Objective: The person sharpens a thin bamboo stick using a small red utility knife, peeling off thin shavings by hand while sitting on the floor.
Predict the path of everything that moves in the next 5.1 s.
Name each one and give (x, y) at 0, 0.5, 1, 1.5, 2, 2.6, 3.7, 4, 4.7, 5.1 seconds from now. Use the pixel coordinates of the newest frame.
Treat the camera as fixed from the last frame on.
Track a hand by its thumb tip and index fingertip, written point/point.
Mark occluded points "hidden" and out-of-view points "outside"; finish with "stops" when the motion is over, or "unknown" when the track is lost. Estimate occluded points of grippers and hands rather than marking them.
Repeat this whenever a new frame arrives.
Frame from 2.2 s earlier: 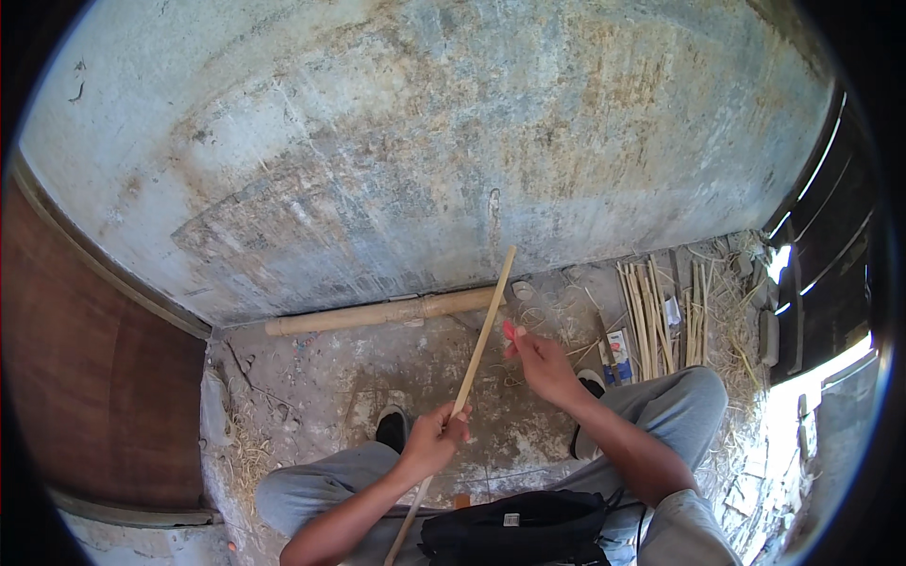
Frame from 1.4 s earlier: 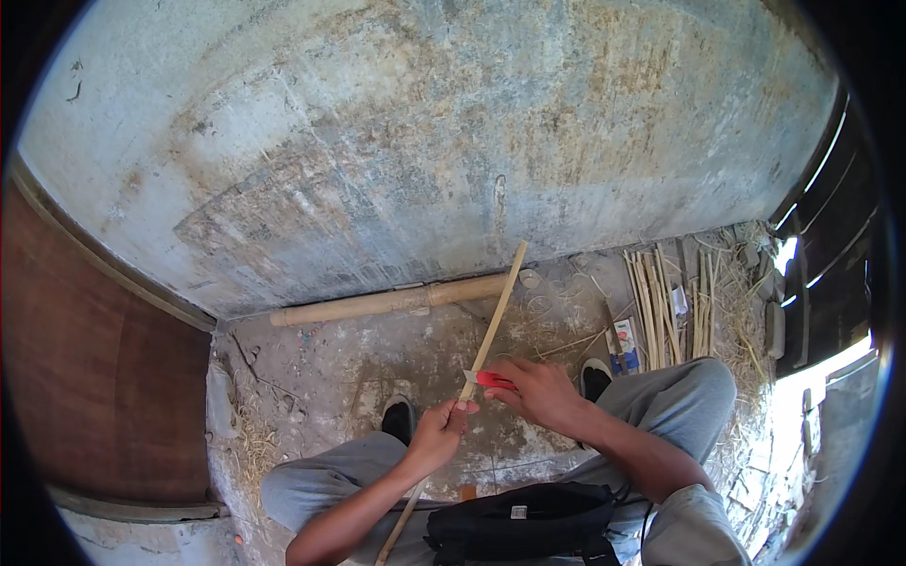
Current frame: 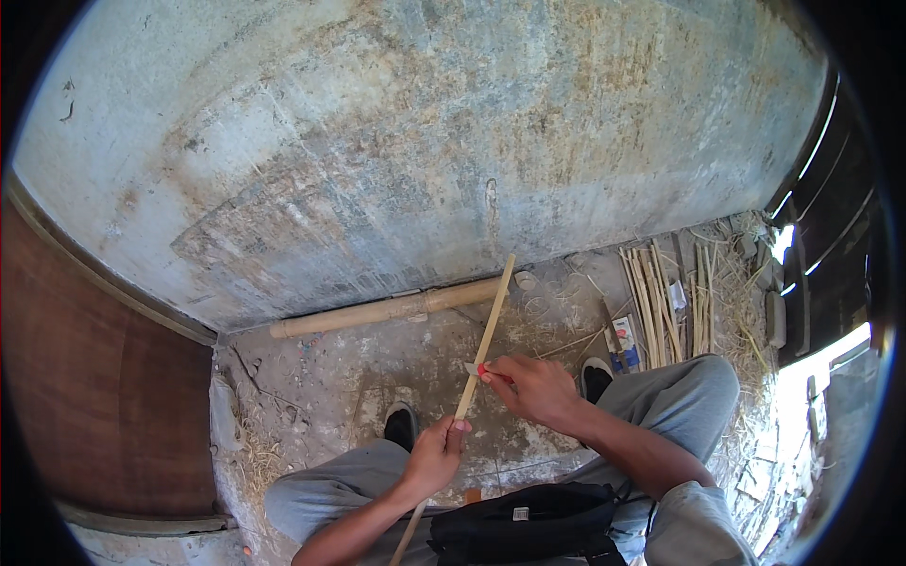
red utility knife: (491, 375) (494, 371) (519, 336) (534, 321) (558, 294) (499, 371) (517, 341) (535, 317) (550, 293) (511, 338)
left hand: (462, 422)/(465, 430) (461, 424)/(465, 432) (466, 431)/(467, 439) (465, 445)/(465, 452) (455, 439)/(454, 445) (454, 426)/(460, 429) (458, 436)/(463, 433) (457, 444)/(463, 443) (447, 438)/(456, 441) (449, 428)/(464, 435)
right hand: (490, 380)/(498, 374) (493, 381)/(501, 371) (515, 342)/(524, 339) (532, 320)/(541, 319) (555, 295)/(562, 297) (497, 376)/(503, 373) (512, 342)/(520, 341) (531, 319)/(539, 318) (545, 292)/(550, 293) (509, 343)/(514, 341)

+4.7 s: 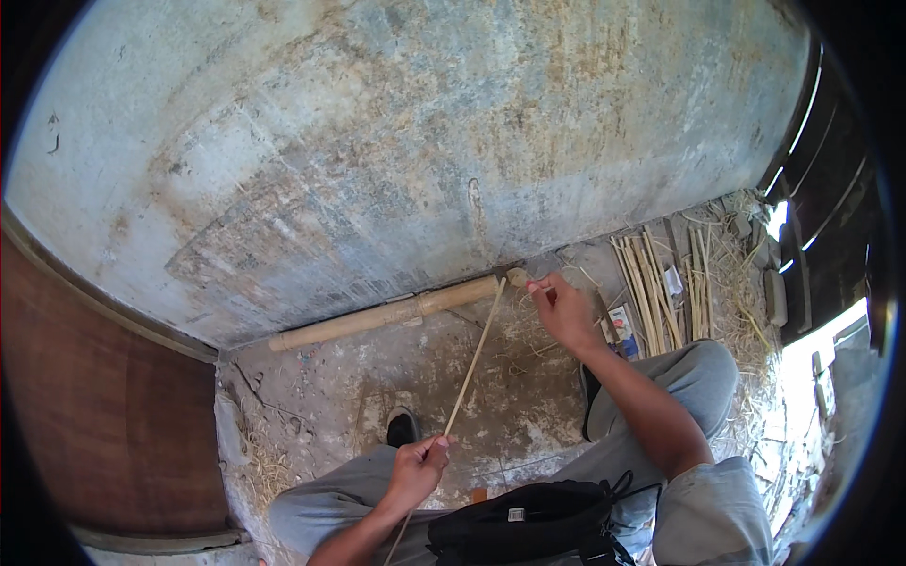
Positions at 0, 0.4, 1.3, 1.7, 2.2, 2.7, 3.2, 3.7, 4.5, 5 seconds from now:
red utility knife: (539, 289) (501, 337) (513, 332) (523, 317) (550, 283) (500, 343) (505, 344) (525, 316) (547, 286) (514, 330)
left hand: (445, 440)/(454, 442) (446, 430)/(462, 436) (456, 450)/(459, 457) (458, 454)/(458, 460) (444, 449)/(447, 457) (447, 431)/(458, 446) (450, 436)/(458, 452) (452, 446)/(460, 460) (449, 450)/(455, 466) (444, 441)/(452, 458)
right hand: (534, 288)/(540, 289) (499, 342)/(505, 340) (511, 333)/(518, 333) (522, 317)/(528, 314) (548, 282)/(554, 283) (498, 345)/(505, 341) (503, 348)/(508, 344) (520, 318)/(529, 318) (545, 284)/(551, 286) (510, 331)/(515, 330)

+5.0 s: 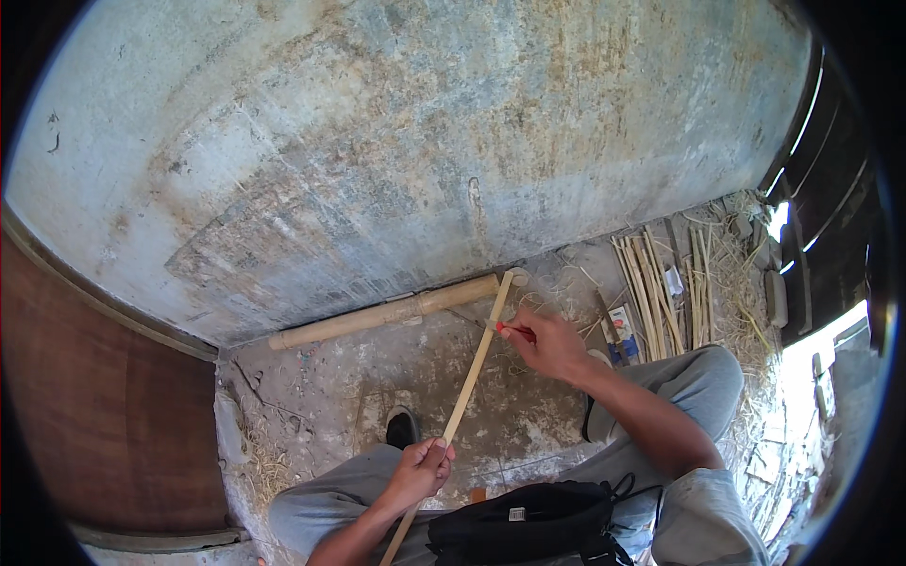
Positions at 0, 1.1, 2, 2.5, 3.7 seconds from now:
thin bamboo stick: (454, 420) (456, 422) (471, 429) (456, 421) (458, 418)
red utility knife: (512, 330) (514, 322) (541, 297) (543, 287) (519, 323)
left hand: (442, 441)/(450, 458) (446, 445)/(452, 462) (449, 461)/(455, 478) (439, 446)/(445, 465) (447, 443)/(450, 444)
right hand: (508, 331)/(513, 330) (511, 324)/(519, 323) (538, 296)/(543, 297) (536, 286)/(540, 290) (514, 324)/(518, 322)

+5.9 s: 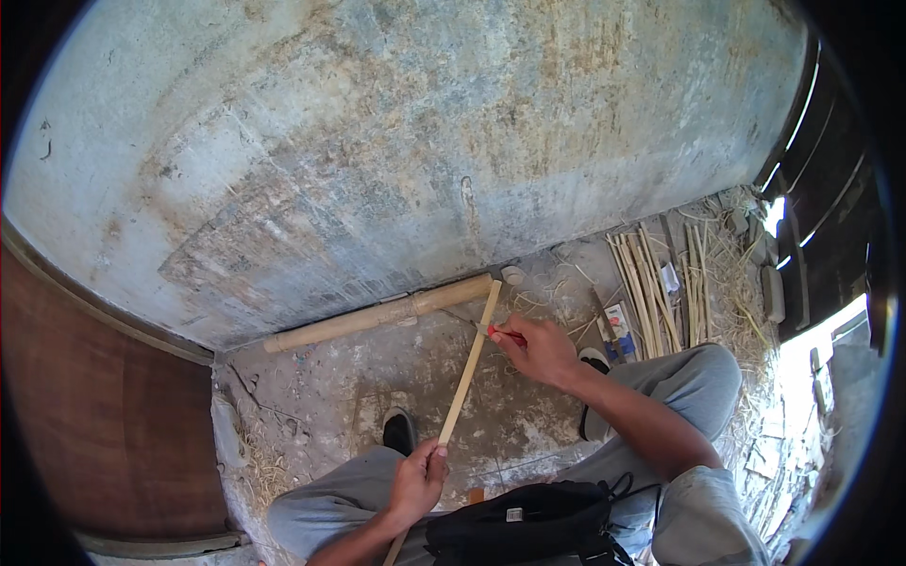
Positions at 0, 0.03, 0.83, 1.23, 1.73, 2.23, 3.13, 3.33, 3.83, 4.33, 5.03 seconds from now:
thin bamboo stick: (449, 423) (450, 423) (443, 420) (448, 421) (451, 418) (474, 420) (457, 416) (455, 418) (462, 421) (447, 415) (445, 415)
red utility knife: (503, 334) (503, 334) (489, 363) (490, 362) (499, 343) (541, 287) (521, 311) (517, 315) (530, 298) (531, 291) (524, 327)
left hand: (444, 451)/(446, 450) (445, 453)/(448, 452) (439, 441)/(447, 440) (443, 444)/(447, 431) (444, 450)/(446, 431) (451, 467)/(455, 449) (445, 456)/(444, 439) (443, 455)/(442, 437) (448, 463)/(451, 446) (438, 448)/(440, 433) (439, 442)/(444, 429)
right hand: (498, 338)/(507, 335) (500, 335)/(509, 332) (484, 366)/(490, 362) (484, 369)/(490, 364) (495, 348)/(502, 345) (535, 292)/(543, 294) (512, 312)/(522, 316) (511, 317)/(522, 319) (523, 303)/(532, 306) (528, 292)/(530, 291) (517, 330)/(505, 308)

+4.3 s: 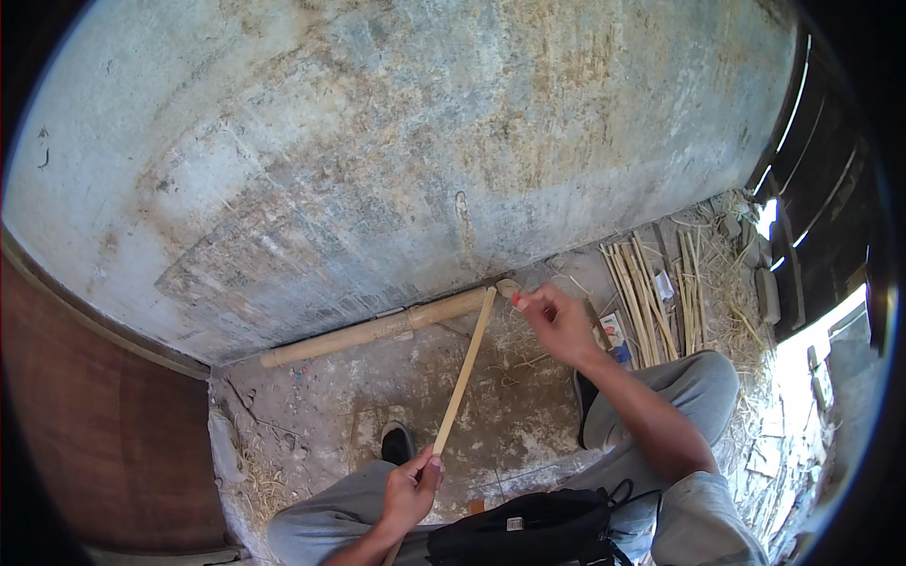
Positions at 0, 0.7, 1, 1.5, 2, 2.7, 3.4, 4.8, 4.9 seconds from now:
red utility knife: (527, 303) (521, 339) (511, 341) (510, 326) (503, 329) (499, 333) (504, 339) (522, 324) (520, 327)
left hand: (438, 460)/(440, 445) (439, 454)/(443, 441) (440, 454)/(443, 440) (440, 455)/(443, 438) (442, 456)/(445, 437) (441, 456)/(445, 441) (437, 451)/(446, 449) (447, 464)/(455, 465) (446, 463)/(454, 464)
right hand: (524, 304)/(526, 303) (514, 342)/(501, 320) (512, 354)/(493, 321) (515, 334)/(498, 312) (508, 350)/(490, 332) (511, 362)/(486, 335) (510, 349)/(510, 331) (512, 327)/(517, 322) (514, 325)/(520, 322)

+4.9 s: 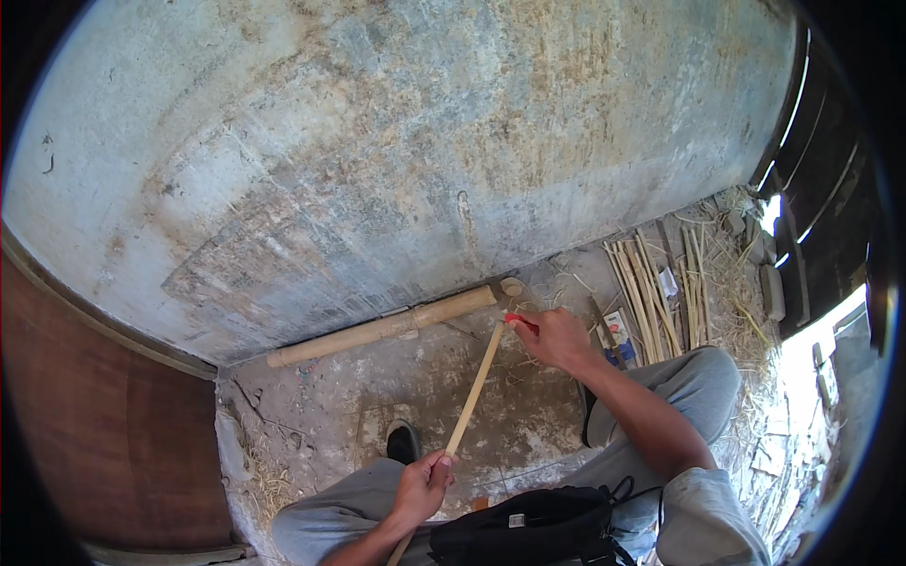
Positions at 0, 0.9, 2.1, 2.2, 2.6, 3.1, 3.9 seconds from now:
thin bamboo stick: (456, 440) (449, 427) (453, 428) (452, 427) (455, 428) (462, 436) (440, 428)
red utility knife: (522, 324) (488, 386) (495, 361) (495, 361) (497, 360) (518, 325) (509, 330)
left hand: (449, 459)/(457, 460) (444, 437)/(457, 446) (448, 448)/(456, 455) (448, 449)/(456, 456) (450, 449)/(457, 455) (453, 464)/(459, 470) (445, 448)/(443, 441)
right hand: (516, 322)/(523, 319) (484, 394)/(489, 384) (491, 369)/(498, 360) (490, 369)/(497, 360) (491, 365)/(497, 355) (516, 327)/(521, 324) (505, 333)/(506, 328)

